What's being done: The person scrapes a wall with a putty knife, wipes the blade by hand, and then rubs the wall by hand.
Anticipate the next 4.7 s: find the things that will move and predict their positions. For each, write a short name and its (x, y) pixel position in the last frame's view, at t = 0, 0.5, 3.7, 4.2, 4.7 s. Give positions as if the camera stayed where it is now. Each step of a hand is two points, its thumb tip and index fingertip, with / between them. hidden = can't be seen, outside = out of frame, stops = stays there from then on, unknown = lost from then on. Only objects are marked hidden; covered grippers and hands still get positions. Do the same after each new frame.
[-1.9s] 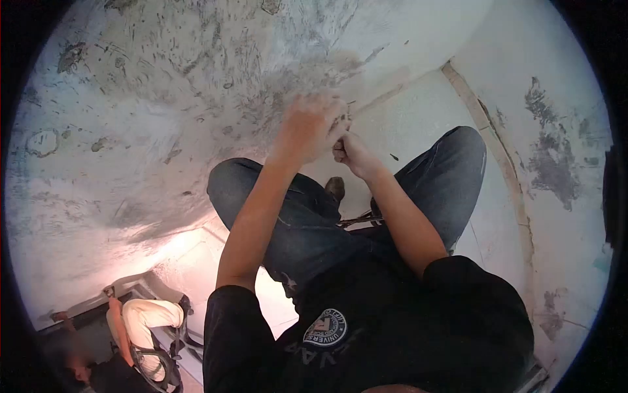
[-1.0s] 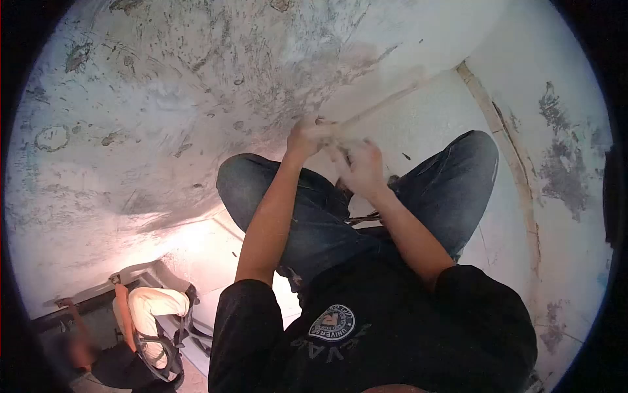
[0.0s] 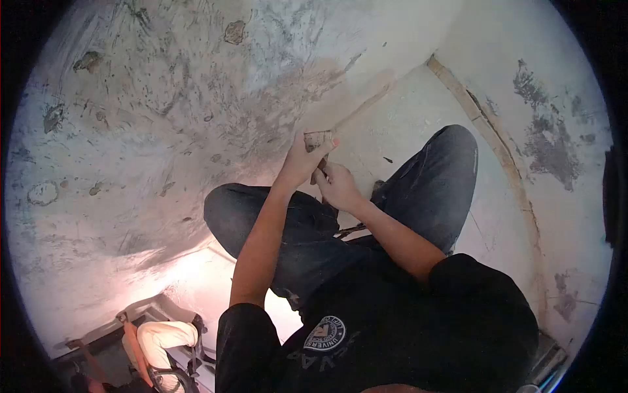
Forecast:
metal putty knife: (320, 152) (321, 149) hidden hidden (355, 57)
left hand: (334, 140)/(318, 131) (322, 130)/(320, 131) unknown
right hand: (314, 171)/(316, 173) (332, 142)/(315, 156) unknown

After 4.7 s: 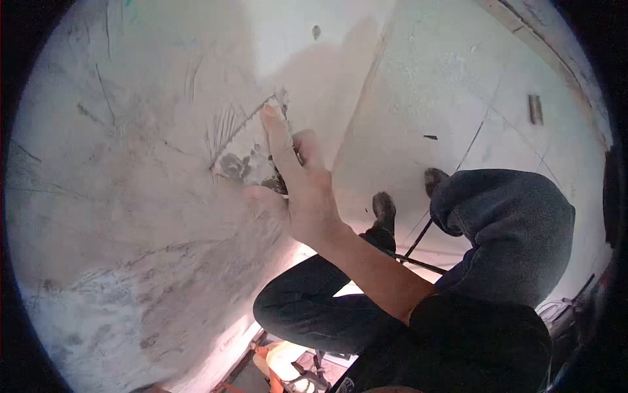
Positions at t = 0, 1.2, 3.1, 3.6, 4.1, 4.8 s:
metal putty knife: (258, 161) (250, 151) (266, 243) (266, 323) (233, 291) (251, 186)
right hand: (234, 197)/(273, 109) (230, 197)/(268, 103) (276, 283)/(251, 244) (277, 356)/(280, 298) (273, 295)/(263, 241) (253, 183)/(251, 178)

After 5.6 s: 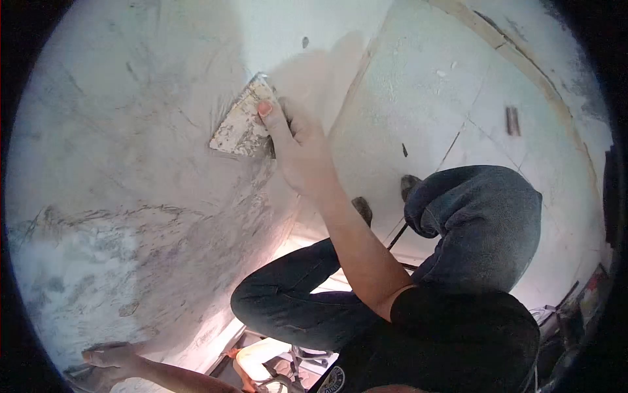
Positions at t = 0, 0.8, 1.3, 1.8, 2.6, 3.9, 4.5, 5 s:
metal putty knife: (253, 128) (253, 131) (253, 137) (246, 129) (245, 118) (238, 122) (235, 129) (233, 123)
right hand: (264, 104)/(263, 124) (267, 99)/(256, 116) (264, 103)/(255, 117) (258, 102)/(256, 114) (254, 87)/(251, 107) (242, 78)/(245, 103) (242, 87)/(242, 107) (248, 76)/(244, 88)

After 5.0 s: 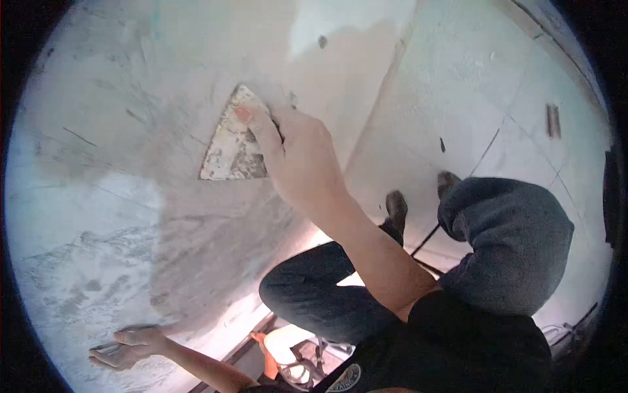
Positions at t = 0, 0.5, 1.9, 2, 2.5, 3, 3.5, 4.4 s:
metal putty knife: (245, 146) (243, 137) (228, 123) (230, 129) (237, 146) (242, 129) hidden (307, 288)
left hand: (117, 336)/(90, 349) (115, 335)/(89, 347) (111, 334)/(88, 349) (111, 333)/(87, 345) (109, 334)/(87, 349) (109, 332)/(85, 346) (103, 316)/(83, 335) (296, 288)/(271, 260)
right hand: (252, 102)/(256, 107) (245, 98)/(260, 118) (233, 87)/(249, 112) (240, 98)/(257, 120) (231, 94)/(245, 108) (257, 82)/(258, 100) unknown

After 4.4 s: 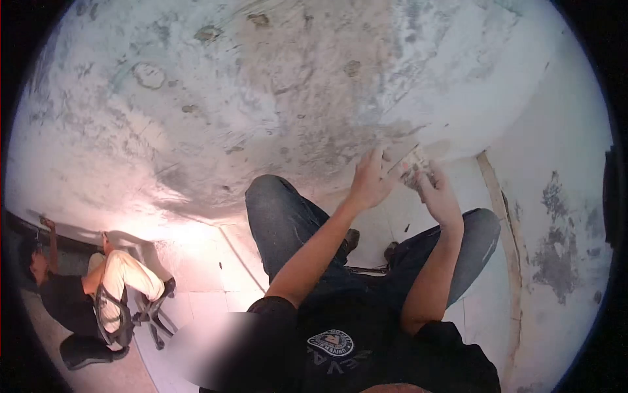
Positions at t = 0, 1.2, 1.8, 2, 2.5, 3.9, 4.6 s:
metal putty knife: (413, 168) (356, 182) (373, 186) (372, 176) (381, 184) (382, 184) (356, 181)
left hand: (400, 167)/(390, 149) (336, 171)/(342, 171) (356, 184)/(352, 180) (358, 175)/(363, 176) (361, 176)/(370, 182) (357, 169)/(380, 174) (333, 168)/(352, 167)
right hand: (420, 171)/(418, 164) (368, 171)/(392, 157) (378, 187)/(368, 182) (363, 180)/(363, 175) (397, 172)/(388, 166) (400, 169)/(393, 160) (375, 170)/(367, 171)

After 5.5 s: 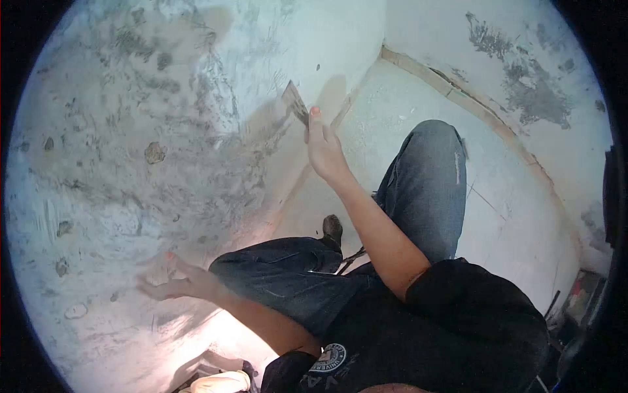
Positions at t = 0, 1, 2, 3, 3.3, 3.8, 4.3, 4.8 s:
metal putty knife: (299, 108) (285, 75) (292, 69) (287, 73) (291, 66) (290, 70) (292, 70) (299, 68)
left hand: (167, 254)/(143, 268) (162, 231)/(166, 248) (159, 249)/(159, 268) (161, 235)/(163, 258) (159, 242)/(158, 262) (159, 242)/(162, 265) (159, 239)/(153, 263) (156, 246)/(156, 270)
right hand: (304, 114)/(300, 134) (287, 84)/(303, 64) (289, 80)/(305, 60) (279, 85)/(305, 56) (283, 81)/(306, 56) (282, 81)/(300, 62) (280, 80)/(308, 51) (298, 67)/(318, 51)

